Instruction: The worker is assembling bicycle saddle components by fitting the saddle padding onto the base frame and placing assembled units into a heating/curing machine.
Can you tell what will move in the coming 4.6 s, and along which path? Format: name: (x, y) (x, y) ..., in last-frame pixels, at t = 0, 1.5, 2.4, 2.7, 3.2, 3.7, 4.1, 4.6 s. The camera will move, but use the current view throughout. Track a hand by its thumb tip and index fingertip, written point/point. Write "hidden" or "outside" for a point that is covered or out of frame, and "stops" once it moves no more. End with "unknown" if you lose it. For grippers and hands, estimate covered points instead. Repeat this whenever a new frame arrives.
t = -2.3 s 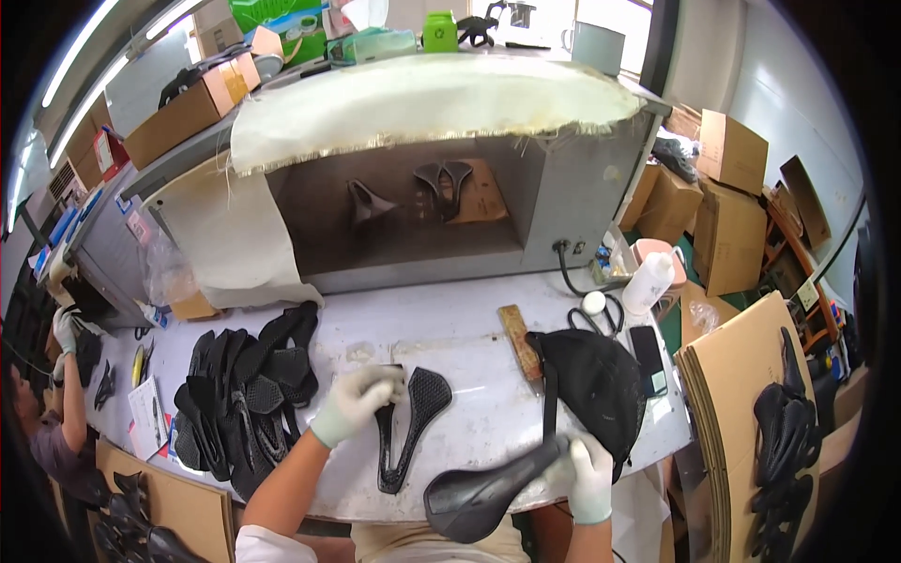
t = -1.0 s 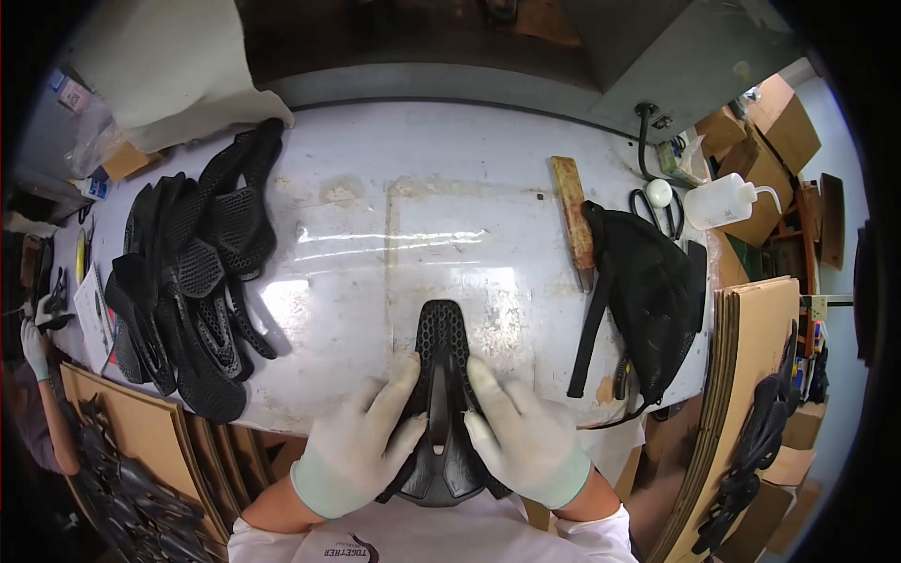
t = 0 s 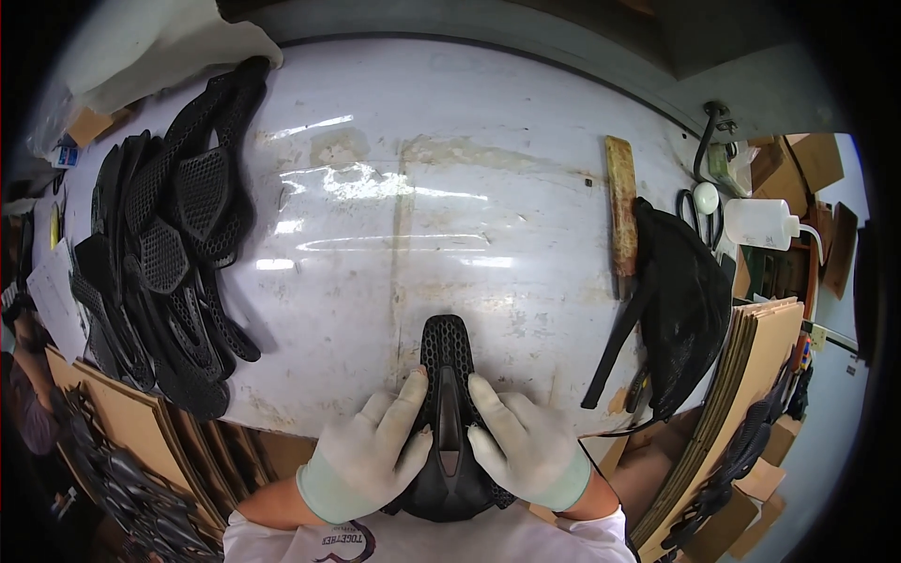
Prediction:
black honeycomb saddle padding: (446, 408) (444, 447) (446, 447) (448, 446) (451, 446) (449, 444) (451, 441) (418, 439)
black saddle base with rails: (448, 436) (428, 467) (430, 455) (431, 455) (434, 453) (434, 453) (435, 455) (429, 444)
left hand: (423, 433)/(416, 369) (427, 387)/(444, 328) (429, 385)/(445, 331) (428, 384)/(442, 332) (431, 385)/(448, 333) (431, 386)/(449, 336) (426, 388)/(447, 336) (386, 507)/(398, 442)
right hand: (479, 433)/(477, 377) (456, 499)/(458, 449) (467, 521)/(450, 491) (458, 532)/(447, 491) (447, 523)/(451, 490) (442, 522)/(446, 488) (461, 497)/(448, 479) (450, 517)/(451, 478)

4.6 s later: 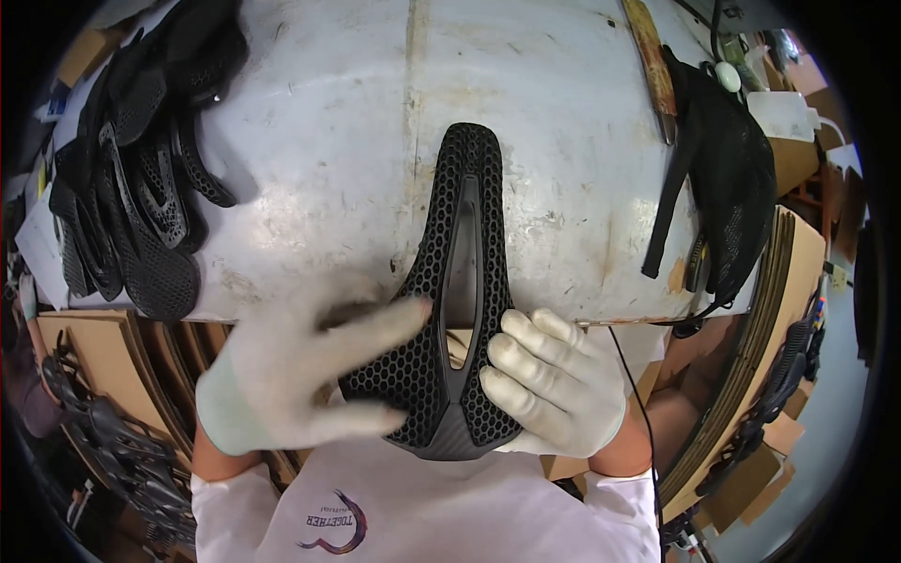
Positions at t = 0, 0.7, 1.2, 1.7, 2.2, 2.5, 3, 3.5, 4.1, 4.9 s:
black honeycomb saddle padding: (443, 310) (433, 314) (438, 313) (440, 305) (438, 301) (443, 296) (428, 307) (424, 387) (442, 423) (426, 410)
black saddle base with rails: (459, 317) (457, 318) (459, 312) (461, 309) (449, 307) (446, 302) (440, 307) (431, 394) (454, 426) (474, 423)
left hand: (400, 417)/(415, 307) (386, 451)/(400, 350) (398, 445)/(407, 359) (393, 452)/(411, 356) (390, 382)/(406, 358) (388, 387)/(415, 377) (388, 349)/(383, 247) (427, 398)/(413, 297) (438, 445)/(442, 332) (428, 438)/(433, 396)
right hand: (490, 436)/(491, 372) (502, 395)/(487, 368) (501, 391)/(483, 368) (503, 386)/(485, 367) (496, 394)/(479, 373) (494, 404)/(477, 373) (489, 397)/(470, 374) (482, 465)/(467, 439) (463, 403)/(442, 358) (441, 457)/(435, 370)

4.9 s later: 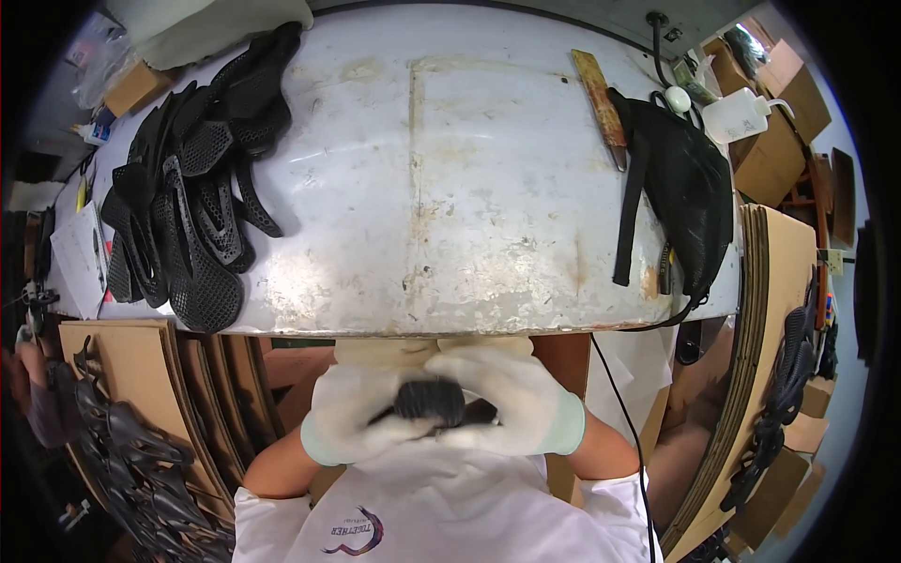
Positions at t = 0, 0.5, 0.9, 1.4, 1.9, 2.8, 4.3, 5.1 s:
black honeycomb saddle padding: (429, 401) (448, 463) (425, 472) (417, 457) (404, 438) (430, 439) (422, 441) (396, 442)
black saddle base with rails: (472, 412) (430, 410) (415, 404) (397, 398) (374, 393) (365, 388) (423, 407) (399, 397)
left hand: (432, 425)/(435, 388) (424, 465)/(439, 433) (426, 488)/(429, 424) (423, 462)/(415, 411) (417, 444)/(409, 407) (417, 419)/(428, 392) (323, 438)/(362, 412) (360, 478)/(346, 420)
right hand: (444, 446)/(437, 369) (437, 510)/(479, 444) (417, 515)/(450, 455) (412, 482)/(449, 448) (426, 463)/(464, 443) (420, 453)/(466, 429) (522, 466)/(534, 420) (462, 449)/(483, 407)

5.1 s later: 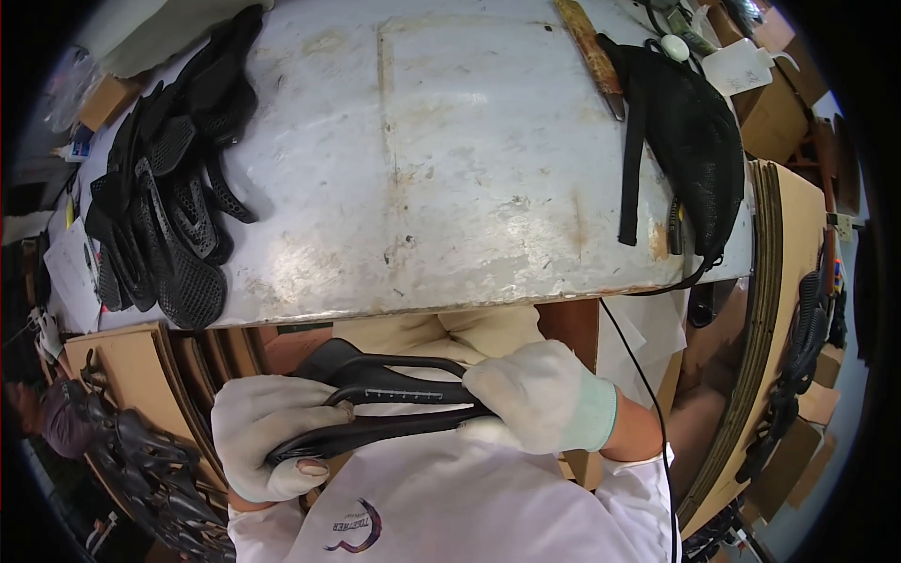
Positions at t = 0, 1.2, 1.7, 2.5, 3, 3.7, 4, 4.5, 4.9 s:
black honeycomb saddle padding: (387, 431) (468, 359) (472, 355) (478, 355) (468, 362) (468, 368) (461, 370) (448, 373) (411, 390)
black saddle base with rails: (387, 383) (471, 305) (472, 302) (477, 307) (470, 312) (464, 316) (464, 317) (450, 321) (425, 331)
left hand: (344, 475)/(333, 411) (399, 389)/(353, 352) (414, 399)/(365, 357) (412, 404)/(360, 359) (401, 400)/(357, 355) (405, 411)/(361, 366) (400, 407)/(361, 360) (402, 397)/(365, 350) (419, 407)/(392, 374)
right hand: (461, 434)/(482, 387) (496, 360)/(628, 221) (516, 349)/(619, 236) (539, 347)/(589, 271) (523, 364)/(588, 297) (478, 374)/(617, 262) (493, 382)/(584, 298) (514, 409)/(573, 319) (445, 402)/(501, 340)

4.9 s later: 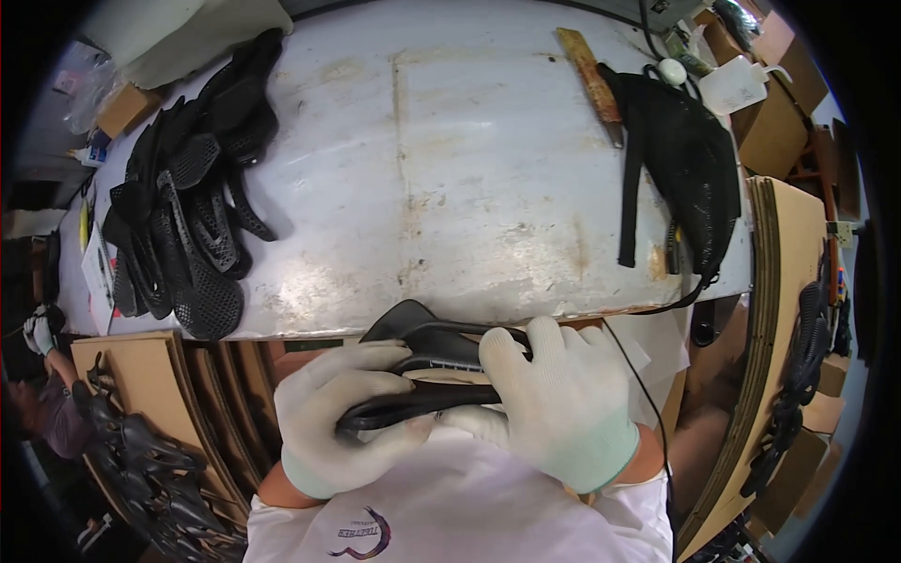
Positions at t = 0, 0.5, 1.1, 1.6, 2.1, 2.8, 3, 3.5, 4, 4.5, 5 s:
black honeycomb saddle padding: (420, 403) (421, 403) (401, 402) (405, 402) (402, 399) (395, 387) (408, 386) (413, 386) (412, 392) (458, 282) (434, 275)
black saddle base with rails: (434, 348) (430, 351) (424, 348) (422, 347) (420, 343) (421, 337) (427, 336) (428, 340) (426, 341) (458, 352) (438, 350)
left hand: (427, 419)/(402, 387) (407, 402)/(379, 388) (359, 417)/(368, 392) (379, 410)/(367, 387) (396, 440)/(376, 382) (377, 423)/(380, 359) (351, 392)/(385, 359) (416, 414)/(386, 369) (420, 411)/(371, 364) (447, 433)/(441, 284) (448, 409)/(420, 271)
right hand: (451, 414)/(505, 357) (436, 426)/(498, 360) (441, 411)/(501, 354) (441, 408)/(498, 348) (440, 410)/(498, 350) (441, 396)/(502, 339) (447, 402)/(508, 344) (436, 400)/(508, 348) (434, 397)/(506, 354) (506, 345)/(461, 293) (509, 306)/(434, 313)

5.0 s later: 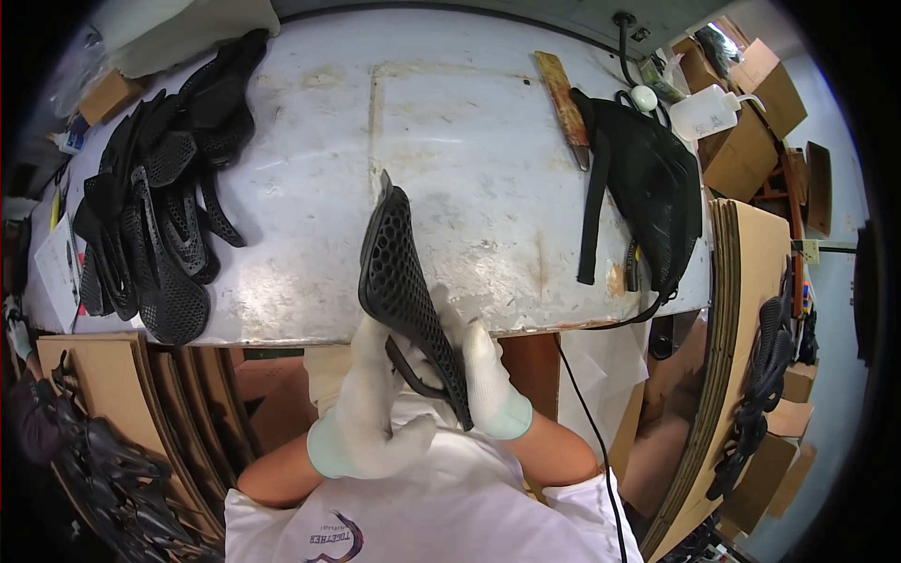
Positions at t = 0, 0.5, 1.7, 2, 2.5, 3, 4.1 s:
black honeycomb saddle padding: (407, 289) (420, 375) (408, 421) (401, 427) (410, 406) (463, 397) (455, 402)
black saddle base with rails: (408, 360) (427, 391) (413, 383) (409, 380) (410, 360) (423, 359) (419, 359)
left hand: (417, 418)/(395, 284) (397, 439)/(405, 410) (391, 456)/(396, 415) (386, 454)/(386, 412) (405, 440)/(396, 395) (433, 435)/(436, 383) (442, 440)/(434, 387)
right hand: (478, 320)/(403, 326) (488, 401)/(501, 321) (445, 464)/(432, 400) (431, 460)/(422, 395) (436, 421)/(441, 375) (448, 411)/(471, 362) (455, 413)/(465, 383)

